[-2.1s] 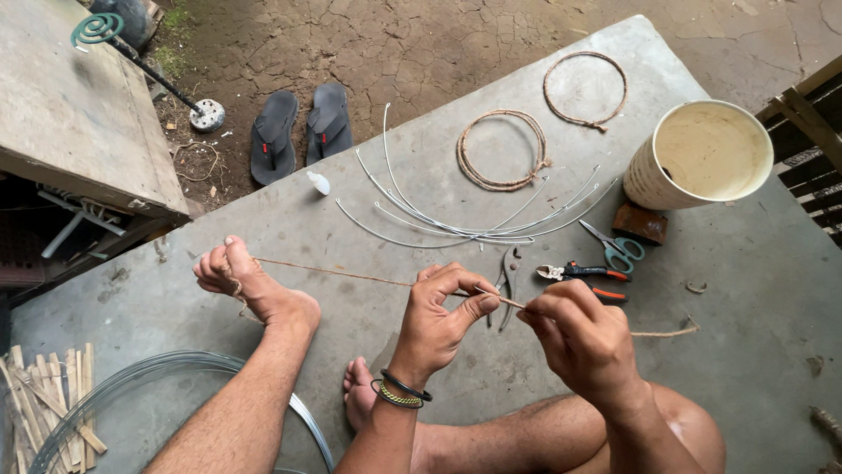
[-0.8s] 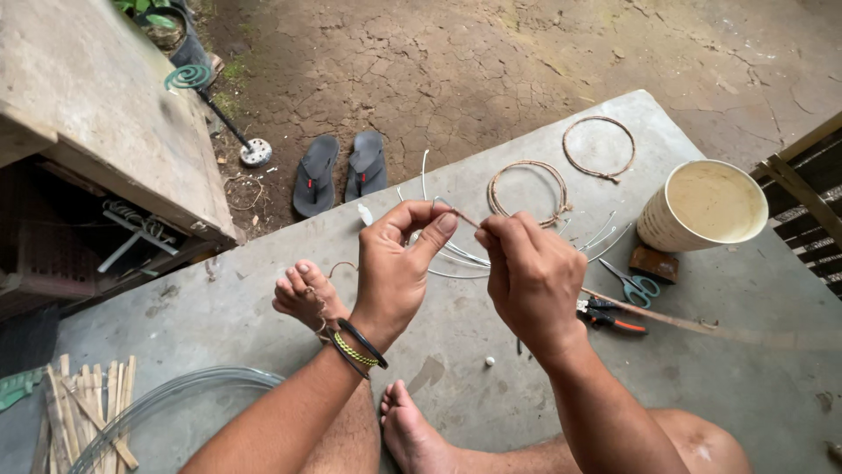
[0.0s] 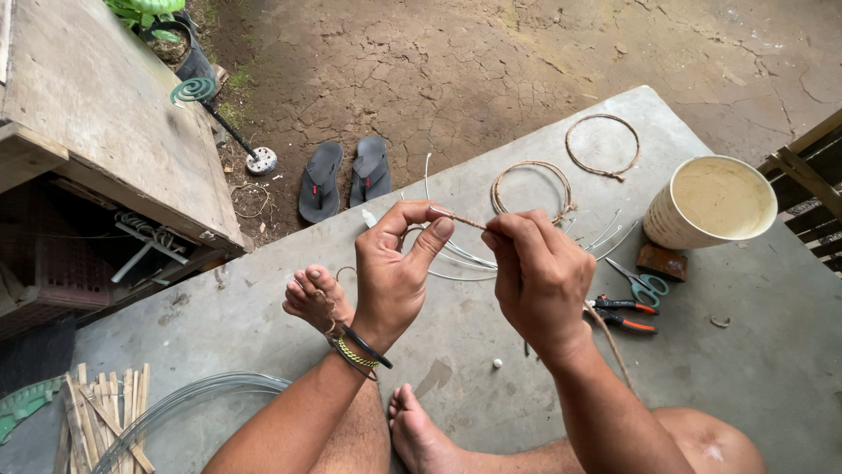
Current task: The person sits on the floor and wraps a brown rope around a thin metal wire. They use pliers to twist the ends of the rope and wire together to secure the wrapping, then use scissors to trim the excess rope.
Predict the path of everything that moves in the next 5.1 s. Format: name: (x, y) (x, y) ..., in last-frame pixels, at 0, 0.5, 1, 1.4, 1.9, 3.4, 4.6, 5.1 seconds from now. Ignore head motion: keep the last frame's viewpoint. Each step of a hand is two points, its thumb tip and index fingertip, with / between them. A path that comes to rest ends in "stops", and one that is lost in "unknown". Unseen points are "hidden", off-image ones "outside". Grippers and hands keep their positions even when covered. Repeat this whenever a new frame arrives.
rope-wrapped metal wire: (476, 225) (471, 229) (475, 224) (460, 227) (472, 229) (470, 231) (473, 231) (461, 249)
left hand: (448, 224)/(445, 219) (441, 218)/(443, 213) (442, 220)/(443, 213) (434, 215)/(434, 206) (436, 222)/(434, 213) stops
right hand: (489, 228)/(497, 228) (486, 234)/(487, 232) (482, 232)/(490, 228) (471, 238)/(475, 235) (480, 238)/(487, 237) (484, 240)/(484, 237) (487, 241)/(488, 239) (480, 252)/(469, 261)

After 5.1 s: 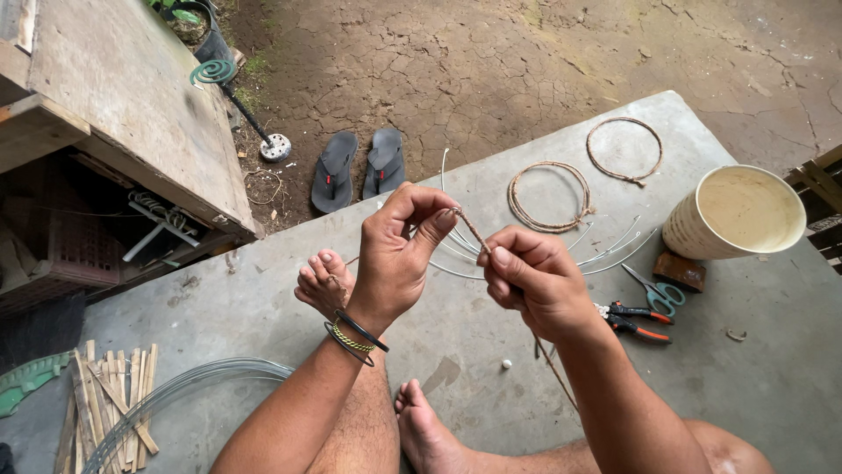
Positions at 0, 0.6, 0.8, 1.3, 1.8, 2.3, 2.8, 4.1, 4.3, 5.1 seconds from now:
rope-wrapped metal wire: (483, 246) (491, 247) (491, 241) (492, 250) (485, 256) (498, 251) (495, 259) (502, 267) stops
left hand: (455, 214)/(452, 211) (439, 208)/(443, 208) (437, 212)/(442, 212) (443, 230)/(443, 228) (440, 225)/(436, 221) (462, 233)/(452, 224) (467, 238)/(456, 245) (485, 253)/(477, 256) (486, 253)/(476, 255) (490, 258)/(482, 269)
right hand: (500, 250)/(488, 259) (497, 262)/(486, 261) (496, 258)/(491, 252) (501, 260)/(506, 249) (487, 269)/(498, 271) (501, 263)/(514, 266) (500, 268)/(513, 265) (502, 276)/(515, 268) stops

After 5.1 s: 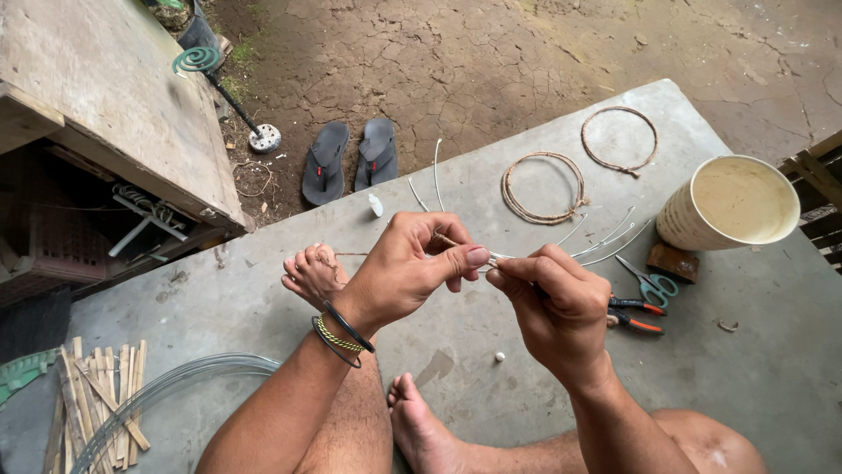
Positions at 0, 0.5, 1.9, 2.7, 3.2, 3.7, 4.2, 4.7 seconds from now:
rope-wrapped metal wire: (492, 263) (488, 258) (465, 223) (473, 241) (477, 219) (467, 221) (458, 234) (466, 257)
left hand: (483, 254)/(474, 265) (478, 263)/(477, 258) (438, 213)/(436, 201) (427, 213)/(429, 208) (425, 209)/(429, 198) (421, 203)/(426, 198) (429, 206)/(426, 196) (429, 221)/(433, 212)
right hand: (492, 273)/(502, 264) (495, 271)/(505, 262) (476, 235)/(470, 242) (478, 263)/(481, 244) (488, 228)/(495, 223) (477, 231)/(479, 234) (471, 243)/(460, 251) (484, 263)/(473, 279)

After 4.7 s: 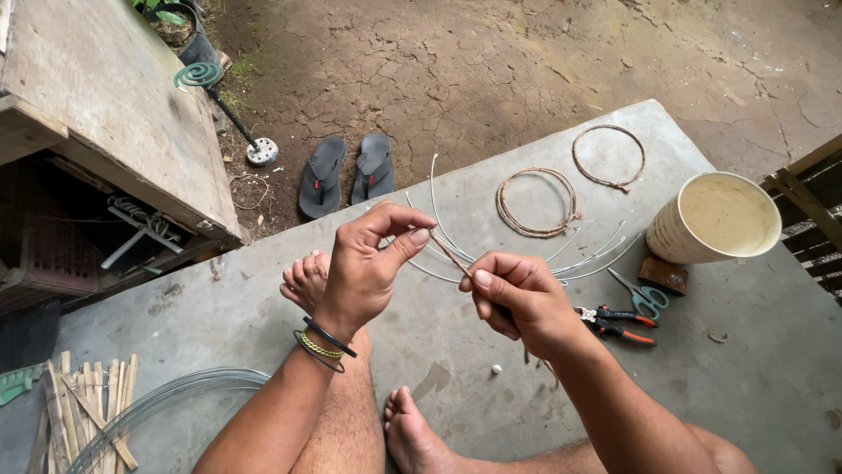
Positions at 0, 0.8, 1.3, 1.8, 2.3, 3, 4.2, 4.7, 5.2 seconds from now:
rope-wrapped metal wire: (463, 269) (465, 273) (471, 290) (483, 309) (494, 299) (495, 284) (516, 330) (510, 359) (484, 372)
left hand: (427, 233)/(431, 225) (415, 235)/(428, 232) (377, 221)/(380, 220) (359, 239)/(359, 236) (360, 237)/(358, 235) (356, 218)/(359, 212) (373, 227)/(381, 230) (438, 270)/(439, 274) (475, 299)/(471, 307)
right hand: (481, 274)/(470, 289) (482, 277)/(470, 290) (499, 338)/(475, 313) (622, 287)/(576, 288) (625, 262)/(604, 264) (607, 272)/(591, 271) (662, 266)/(646, 263) (609, 286)/(599, 271) (536, 315)/(527, 308)

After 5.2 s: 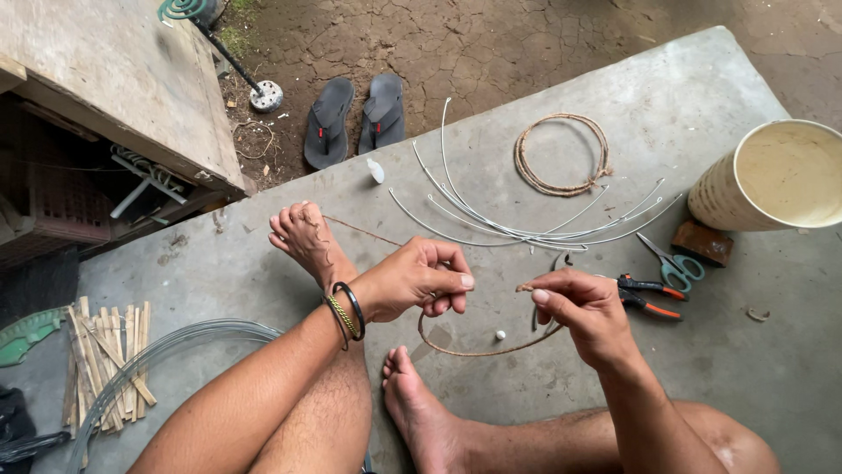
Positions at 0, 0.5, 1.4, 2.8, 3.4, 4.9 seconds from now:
rope-wrapped metal wire: (476, 354) (468, 367) (476, 376) (464, 395) outside (399, 415)
left hand: (469, 279)/(465, 287) (477, 288)/(473, 299) (469, 269)/(476, 289) (472, 288)/(466, 276) (300, 353)/(308, 362) (387, 427)/(380, 428)
right hand: (540, 296)/(531, 288) (501, 307)/(497, 306) (521, 288)/(517, 287) (495, 301)/(490, 296) (400, 344)/(391, 336) (407, 413)/(393, 347)

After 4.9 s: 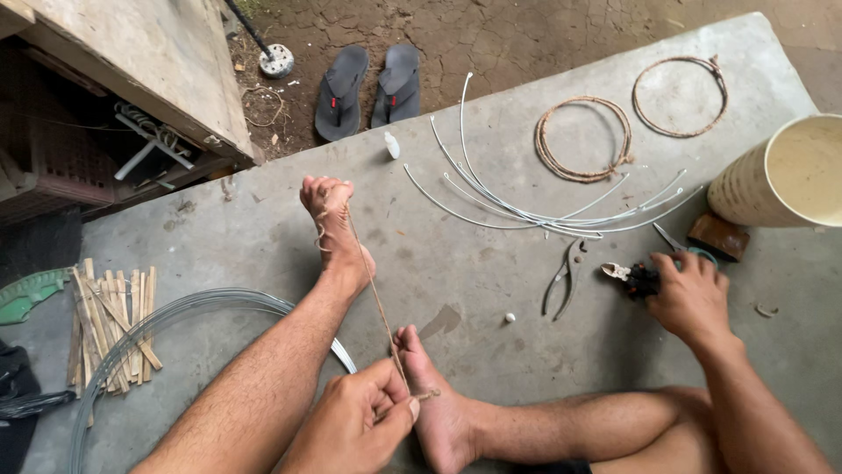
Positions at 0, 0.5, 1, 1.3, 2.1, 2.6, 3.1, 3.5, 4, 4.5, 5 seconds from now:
rope-wrapped metal wire: (421, 396) (415, 406) (420, 405) (431, 401) (438, 418) (480, 402) (471, 327) (499, 341) (505, 354) (511, 389) (507, 375)
teal-handled scissors: (683, 252) (677, 259) (668, 261) (681, 255) (410, 302) (415, 289) (545, 302) (565, 308) stops
left hand: (409, 407)/(402, 408) (411, 415)/(403, 420) (410, 418)/(404, 418) (416, 418)/(409, 420) (430, 428)/(418, 428) (453, 419)/(436, 423) (445, 296)/(440, 300) (487, 287)/(484, 291) (508, 300)/(500, 306) (507, 290)/(510, 298) (504, 292)/(504, 302)
right hand: (429, 394)/(412, 328) (417, 348)/(382, 348) (416, 370)/(391, 351) (419, 349)/(392, 349) (444, 292)/(421, 305) (429, 303)/(434, 286) (547, 315)/(558, 304) (568, 283)/(565, 272) (523, 305)/(527, 297) (535, 285)/(548, 292) (536, 284)/(549, 285)

